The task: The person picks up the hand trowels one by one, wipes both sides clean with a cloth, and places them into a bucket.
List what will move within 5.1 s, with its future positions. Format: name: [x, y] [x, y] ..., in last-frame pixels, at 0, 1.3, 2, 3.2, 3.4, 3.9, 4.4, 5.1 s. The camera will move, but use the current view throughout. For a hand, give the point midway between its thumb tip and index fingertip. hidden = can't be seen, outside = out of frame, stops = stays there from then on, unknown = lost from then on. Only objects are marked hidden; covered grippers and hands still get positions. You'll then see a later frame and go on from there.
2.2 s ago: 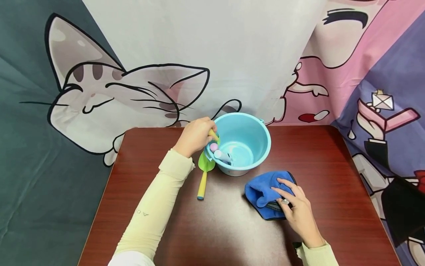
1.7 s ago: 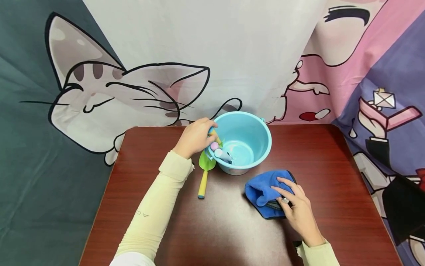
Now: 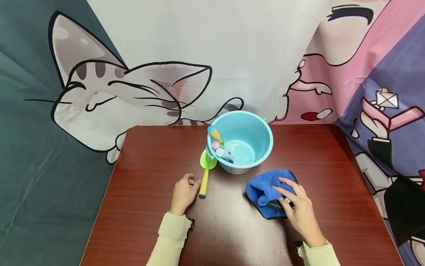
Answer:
wide green trowel with yellow handle: [207, 171] [207, 170] [195, 173] [216, 201] [219, 201] [213, 203] [216, 204] [216, 199]
blue cloth with black trim: [271, 194] [270, 194] [271, 194] [254, 196] [248, 196] [240, 198] [242, 199] [263, 192]
left hand: [196, 178] [203, 183] [188, 188] [202, 212] [206, 210] [211, 207] [210, 208] [203, 206]
right hand: [276, 193] [276, 194] [276, 194] [258, 198] [253, 199] [244, 201] [247, 202] [267, 194]

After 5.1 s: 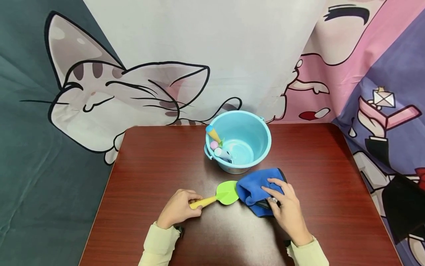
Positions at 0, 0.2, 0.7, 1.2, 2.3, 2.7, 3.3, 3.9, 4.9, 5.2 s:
blue cloth with black trim: [261, 191] [262, 190] [243, 196] [239, 197] [264, 189] [270, 188] [267, 189] [249, 194] [237, 198] [248, 196]
left hand: [202, 206] [202, 206] [208, 206] [210, 207] [200, 205] [201, 200] [208, 201] stops
right hand: [265, 193] [266, 193] [249, 200] [245, 201] [269, 191] [275, 191] [273, 192] [256, 198] [243, 198] [253, 195]

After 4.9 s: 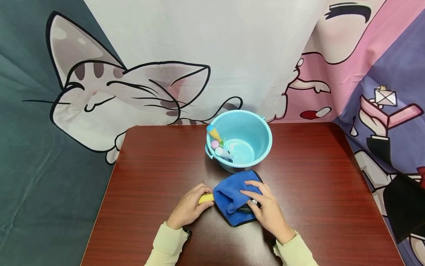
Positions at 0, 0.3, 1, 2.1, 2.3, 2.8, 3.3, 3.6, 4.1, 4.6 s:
wide green trowel with yellow handle: [211, 197] [221, 193] [216, 192] [216, 195] [219, 195] [213, 195] [202, 187] [202, 171] [215, 143] hidden
blue cloth with black trim: [238, 197] [249, 196] [266, 189] [244, 195] [249, 195] [261, 193] [267, 192] [274, 189] [283, 180] hidden
left hand: [213, 200] [211, 199] [206, 198] [211, 199] [209, 199] [203, 200] [189, 193] [188, 178] [201, 149] unknown
right hand: [244, 197] [254, 194] [272, 190] [250, 196] [256, 195] [267, 193] [273, 192] [279, 188] [288, 178] unknown

